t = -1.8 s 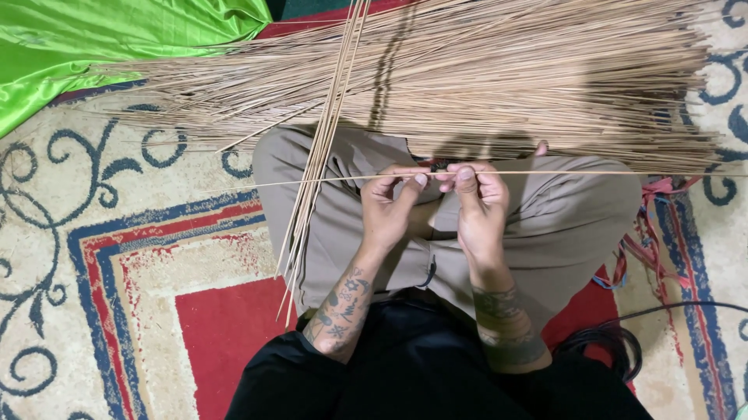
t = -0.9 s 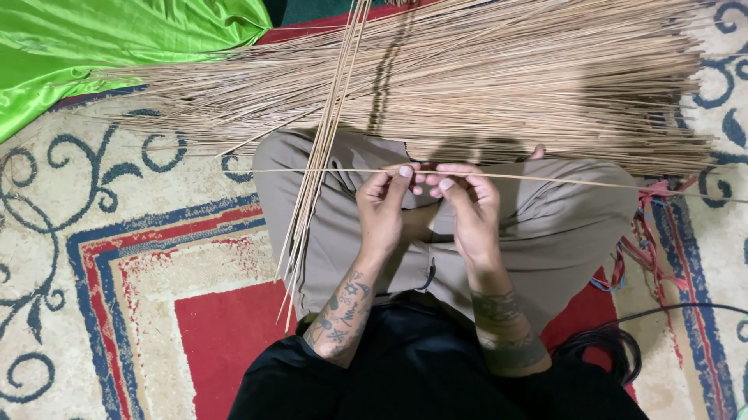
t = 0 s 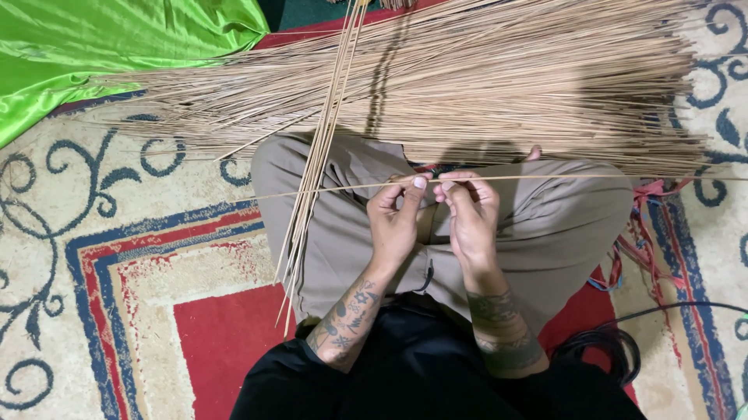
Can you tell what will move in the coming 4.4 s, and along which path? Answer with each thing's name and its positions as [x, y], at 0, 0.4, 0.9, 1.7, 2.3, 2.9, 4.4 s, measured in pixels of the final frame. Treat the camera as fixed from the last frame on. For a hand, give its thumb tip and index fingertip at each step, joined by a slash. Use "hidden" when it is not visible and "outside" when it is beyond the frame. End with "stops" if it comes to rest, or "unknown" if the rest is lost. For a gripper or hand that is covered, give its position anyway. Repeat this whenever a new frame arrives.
left hand: [424, 182]/[429, 195] [438, 191]/[445, 184] [424, 187]/[425, 173] [419, 186]/[418, 177] [419, 184]/[417, 176] [387, 166]/[399, 182] [406, 174]/[408, 176]
right hand: [445, 184]/[442, 176] [457, 184]/[450, 182] [447, 175]/[434, 172] [441, 177]/[429, 173] [441, 177]/[428, 174] [434, 179]/[418, 177] [426, 181]/[419, 177]

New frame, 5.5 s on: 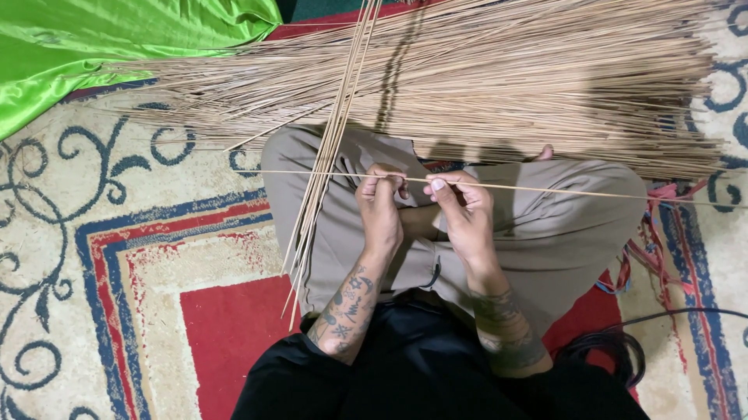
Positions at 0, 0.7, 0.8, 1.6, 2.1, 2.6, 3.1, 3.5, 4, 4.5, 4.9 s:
thin bamboo stick: [458, 183] [460, 177] stops
left hand: [397, 178]/[403, 177] [424, 182]/[424, 171] [424, 180]/[425, 171] [432, 182]/[428, 172] [419, 173]/[421, 173] [385, 163]/[409, 162] [415, 168]/[415, 161] [418, 171]/[424, 169] [432, 178]/[430, 170] [426, 175]/[426, 176] [420, 170]/[422, 172]
right hand: [434, 182]/[428, 180] [442, 173]/[435, 171] [442, 173]/[434, 172] [440, 175]/[433, 175] [439, 173]/[430, 175] [461, 165]/[451, 169] [468, 164]/[457, 168] [450, 170]/[442, 173] [444, 174]/[437, 180] [439, 178]/[432, 183] [457, 170]/[439, 174]

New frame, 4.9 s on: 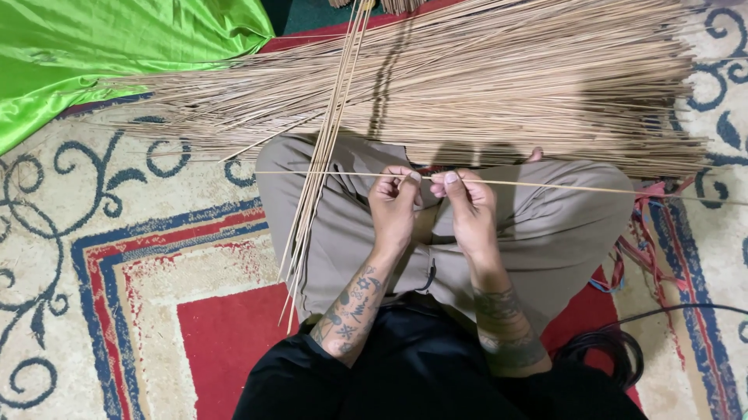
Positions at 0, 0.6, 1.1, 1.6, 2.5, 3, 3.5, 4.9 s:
left hand: [414, 175]/[416, 177] [428, 180]/[427, 166] [397, 161]/[413, 184] [403, 173]/[412, 172] [425, 181]/[434, 180] [422, 180]/[430, 186] [426, 181]/[432, 189] [429, 183]/[436, 191]
right hand: [450, 174]/[432, 179] [459, 169]/[441, 177] [433, 180]/[421, 189] [439, 183]/[437, 178] [440, 185]/[438, 180] [439, 187]/[438, 183] [439, 188]/[437, 181] [457, 169]/[443, 180]

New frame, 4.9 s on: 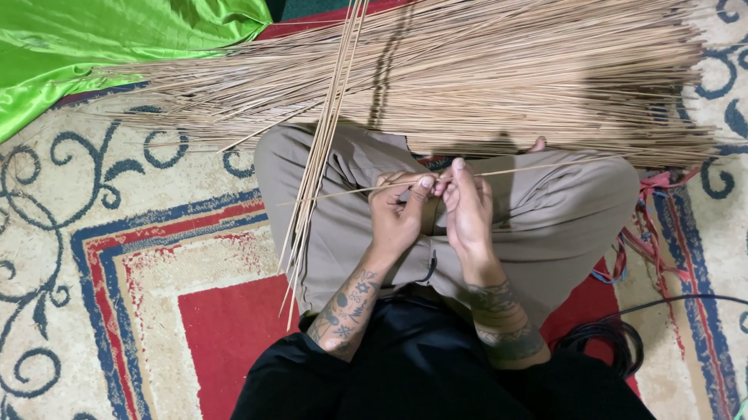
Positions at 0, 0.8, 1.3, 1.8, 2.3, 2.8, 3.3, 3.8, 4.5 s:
thin bamboo stick: [460, 176] [451, 162] [452, 167] [446, 165] [437, 174] stops
left hand: [428, 177]/[435, 186] [363, 160]/[372, 162] [387, 163]/[402, 164] [367, 159]/[382, 164] [421, 171]/[418, 184] [407, 170]/[409, 167] [406, 170]/[417, 167] [405, 171]/[417, 165] [425, 181]/[424, 165]
right hand: [457, 163]/[443, 174] [483, 154]/[471, 156] [470, 160]/[452, 158] [480, 156]/[460, 157] [451, 163]/[435, 164] [461, 162]/[451, 163] [466, 161]/[455, 167] [456, 164]/[445, 165] [455, 162]/[446, 167]

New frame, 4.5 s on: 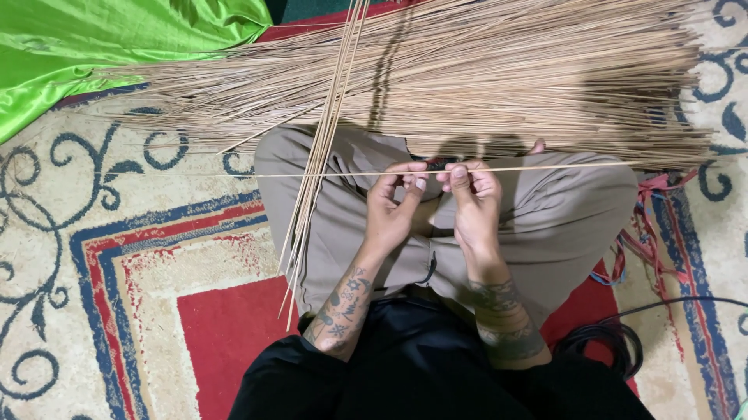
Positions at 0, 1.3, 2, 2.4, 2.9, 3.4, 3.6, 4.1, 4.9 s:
thin bamboo stick: [435, 171] [435, 163] [438, 169] [446, 157] [482, 129] [489, 18] [528, 31] [446, 60] [334, 84]
left hand: [426, 181]/[425, 165] [398, 159]/[413, 167] [410, 165]/[420, 173] [373, 147]/[389, 158] [418, 113]/[440, 97] [453, 155]/[470, 166] [429, 221]/[439, 230] [394, 164]/[396, 165] [332, 84]/[330, 77]
right hand: [456, 162]/[446, 167] [461, 163]/[456, 159] [471, 166]/[464, 168] [557, 163]/[578, 165] [553, 146]/[537, 142] [490, 24]/[477, 15] outside outside [386, 109]/[383, 108]

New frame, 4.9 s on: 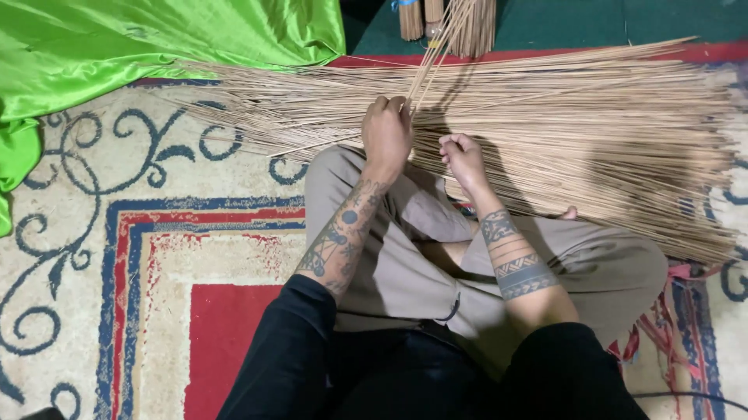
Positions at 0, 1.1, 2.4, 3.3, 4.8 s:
thin bamboo stick: hidden [496, 180] [535, 189] [561, 193] [572, 227]
left hand: [405, 110]/[404, 103] [434, 174]/[450, 161] [461, 174]/[470, 170] [451, 168]/[449, 151] [450, 199]/[461, 201]
right hand: [444, 142]/[440, 141] [501, 182]/[514, 182] [500, 177]/[494, 173] [542, 182]/[530, 180] [517, 214]/[503, 206]

